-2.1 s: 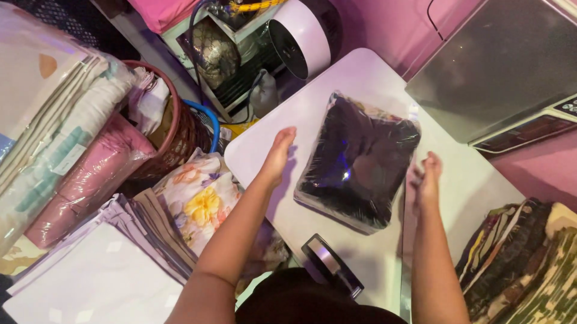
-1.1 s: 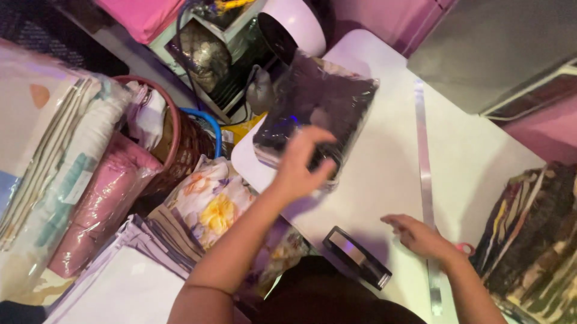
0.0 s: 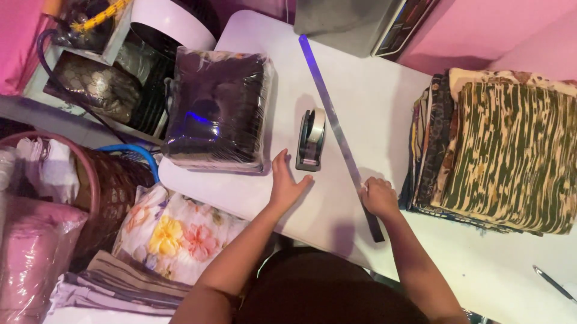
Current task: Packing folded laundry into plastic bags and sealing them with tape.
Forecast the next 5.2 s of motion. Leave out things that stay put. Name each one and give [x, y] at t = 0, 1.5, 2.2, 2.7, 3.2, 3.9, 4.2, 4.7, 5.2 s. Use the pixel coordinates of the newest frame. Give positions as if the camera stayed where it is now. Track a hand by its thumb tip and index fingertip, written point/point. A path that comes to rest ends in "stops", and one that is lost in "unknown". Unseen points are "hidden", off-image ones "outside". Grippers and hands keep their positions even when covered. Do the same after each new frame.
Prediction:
long metal ruler: [341, 139] [323, 111] [357, 142] stops
pink-handled scissors: [368, 187] [342, 180] [342, 180] [342, 180] [342, 180] [342, 180] [342, 180] [352, 180] [399, 287]
stack of folded patterned laundry: [496, 151] [496, 151] [468, 152] [438, 158] stops
left hand: [310, 178]/[284, 150] [319, 205]/[319, 193] [413, 172]/[408, 180] [408, 169]/[409, 170] [400, 217]/[412, 190] [395, 219]/[400, 193] [371, 207]/[379, 180] [354, 185]/[346, 181] [380, 267]/[375, 266]
right hand: [362, 190]/[370, 186] [364, 190]/[367, 179] [540, 204]/[523, 194] [492, 222]/[474, 214] [509, 260]/[539, 249] [495, 248]/[504, 248] [490, 261]/[495, 254] [434, 283]/[431, 279] [396, 297]/[393, 291]

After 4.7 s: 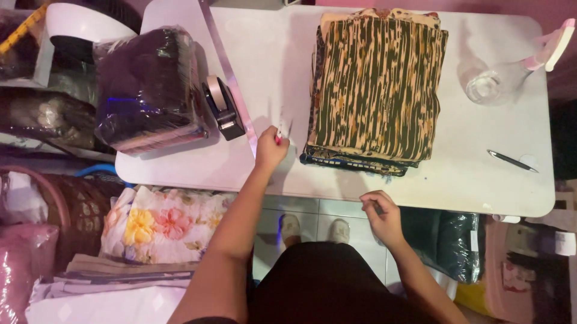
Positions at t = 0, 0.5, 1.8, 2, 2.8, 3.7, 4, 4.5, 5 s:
pink-handled scissors: [280, 133] [343, 217] [365, 241] [369, 268] [343, 239] [369, 216] [358, 232] [343, 241] [358, 220]
flat roll of clear plastic tubing: hidden hidden [321, 206] [314, 228] [308, 224] [327, 218] [326, 226] stops
left hand: [285, 138]/[277, 136] [316, 201]/[314, 203] [313, 223]/[307, 219] [305, 252]/[303, 249] [293, 227]/[283, 228] [304, 241]/[295, 231] [304, 251]/[298, 234] [305, 249]/[305, 238] [314, 237]/[309, 234]
right hand: [366, 203]/[362, 200] [344, 227]/[343, 223] [344, 234]/[338, 224] [348, 266]/[338, 255] [336, 244]/[337, 235] [363, 215]/[366, 206] [352, 237]/[352, 229] [343, 243]/[339, 238] [351, 220]/[351, 214]

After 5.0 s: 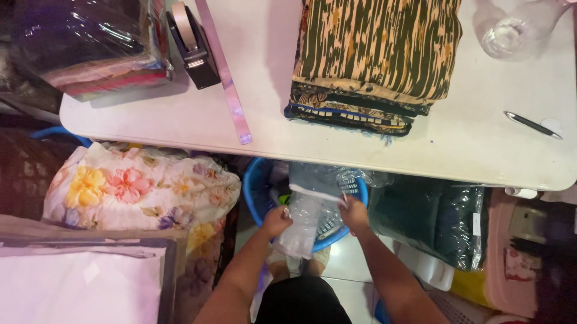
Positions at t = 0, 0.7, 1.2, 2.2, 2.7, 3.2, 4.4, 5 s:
pink-handled scissors: [347, 203] [347, 207] [341, 249] [342, 255] hidden hidden [348, 224] [355, 271]
flat roll of clear plastic tubing: [307, 212] [295, 212] [297, 212] [302, 206] [302, 203] [305, 206] [316, 220] [316, 220]
clear plastic bag: hidden [242, 192] [311, 235] [251, 188] [241, 181] [264, 194] [295, 198] [308, 243]
left hand: [295, 223]/[290, 220] [241, 194]/[226, 182] [312, 278]/[325, 271] [255, 169]/[249, 156] [276, 213]/[267, 181] [275, 239]/[277, 224] [318, 233]/[309, 204] [289, 206]/[294, 212]
right hand: [338, 204]/[339, 197] [338, 207]/[341, 196] [346, 215]/[328, 213] [314, 247]/[317, 228] [351, 184]/[356, 179] [366, 187]/[369, 181] [331, 206]/[331, 199] [318, 251]/[323, 215]

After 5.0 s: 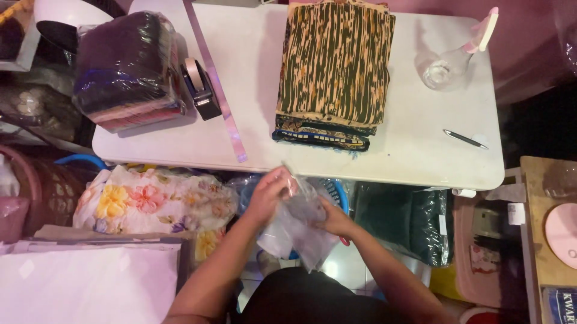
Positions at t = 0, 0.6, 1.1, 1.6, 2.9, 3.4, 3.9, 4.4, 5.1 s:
pink-handled scissors: [343, 238] [407, 228] [377, 221] [344, 213] [377, 208] [398, 140] [312, 197] [322, 210] [325, 203]
clear plastic bag: [302, 212] [357, 227] [334, 220] [285, 166] [353, 152] [265, 87] [243, 49] [268, 50] [334, 70]
left hand: [285, 177]/[289, 182] [362, 272]/[370, 266] [331, 205]/[339, 180] [246, 178]/[248, 99] [343, 215]/[338, 126] [307, 159]/[307, 180] [254, 74]/[273, 111] [226, 39]/[271, 64] [315, 204]/[325, 196]
right hand: [312, 224]/[315, 195] [360, 214]/[348, 200] [349, 205]/[336, 188] [309, 182]/[304, 159] [347, 166]/[344, 173] [402, 111]/[375, 103] [287, 181]/[292, 160] [289, 182]/[292, 188] [314, 167]/[316, 178]

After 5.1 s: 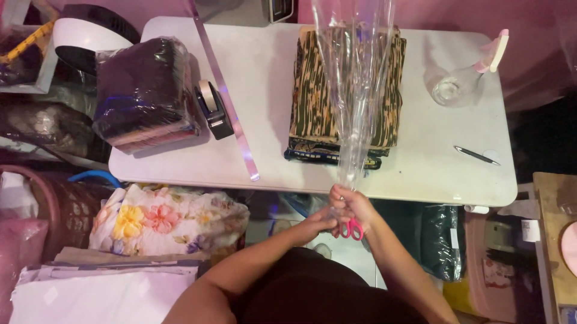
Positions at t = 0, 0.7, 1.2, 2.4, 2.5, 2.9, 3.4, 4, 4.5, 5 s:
pink-handled scissors: [351, 223] [367, 212] [397, 217] [339, 197] [340, 195] [341, 176] [341, 166] [344, 176] [383, 193] [426, 168]
clear plastic bag: [356, 90] [364, 111] [365, 115] [369, 118] [370, 118] [376, 113] [373, 116] [373, 112] [397, 118] [408, 132]
left hand: [338, 223]/[347, 213] [324, 208]/[330, 214] [326, 205]/[329, 214] [325, 196]/[329, 204] [325, 195]/[325, 204] [328, 179]/[329, 188] [328, 169]/[327, 180] [331, 176]/[333, 183] [305, 160]/[297, 150] [397, 166]/[409, 137]
right hand: [337, 186]/[340, 198] [368, 193]/[353, 187] [389, 217]/[385, 207] [343, 217]/[342, 208] [346, 212]/[339, 203] [342, 198]/[345, 189] [339, 188]/[341, 177] [340, 193]/[341, 179] [385, 205]/[382, 181] [411, 172]/[423, 169]

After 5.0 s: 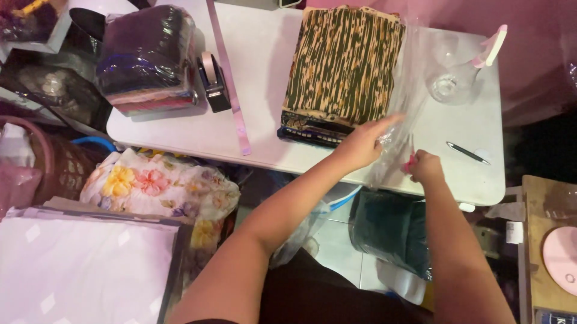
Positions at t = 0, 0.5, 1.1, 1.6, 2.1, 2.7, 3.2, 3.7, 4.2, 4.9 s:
pink-handled scissors: [411, 158] [395, 146] stops
clear plastic bag: [398, 121] [333, 137] [359, 145] [318, 79] [338, 87] [344, 126] [343, 152] [333, 154] [313, 146] [298, 103]
left hand: [377, 147]/[391, 118] [290, 135]/[306, 127] [266, 57]/[266, 28] [286, 42]/[295, 25] [220, 25]/[216, 7] [347, 69]/[346, 67] [359, 123]/[354, 128] [351, 110]/[350, 116] [310, 96]/[307, 92] [293, 15]/[288, 14]
right hand: [401, 166]/[414, 164] [434, 119]/[438, 125] [396, 76]/[403, 79] [329, 49]/[363, 29] [415, 75]/[425, 73] [414, 93]/[464, 67] [373, 102]/[376, 112] [362, 102]/[361, 112] [330, 111]/[331, 109] [309, 113]/[312, 105]

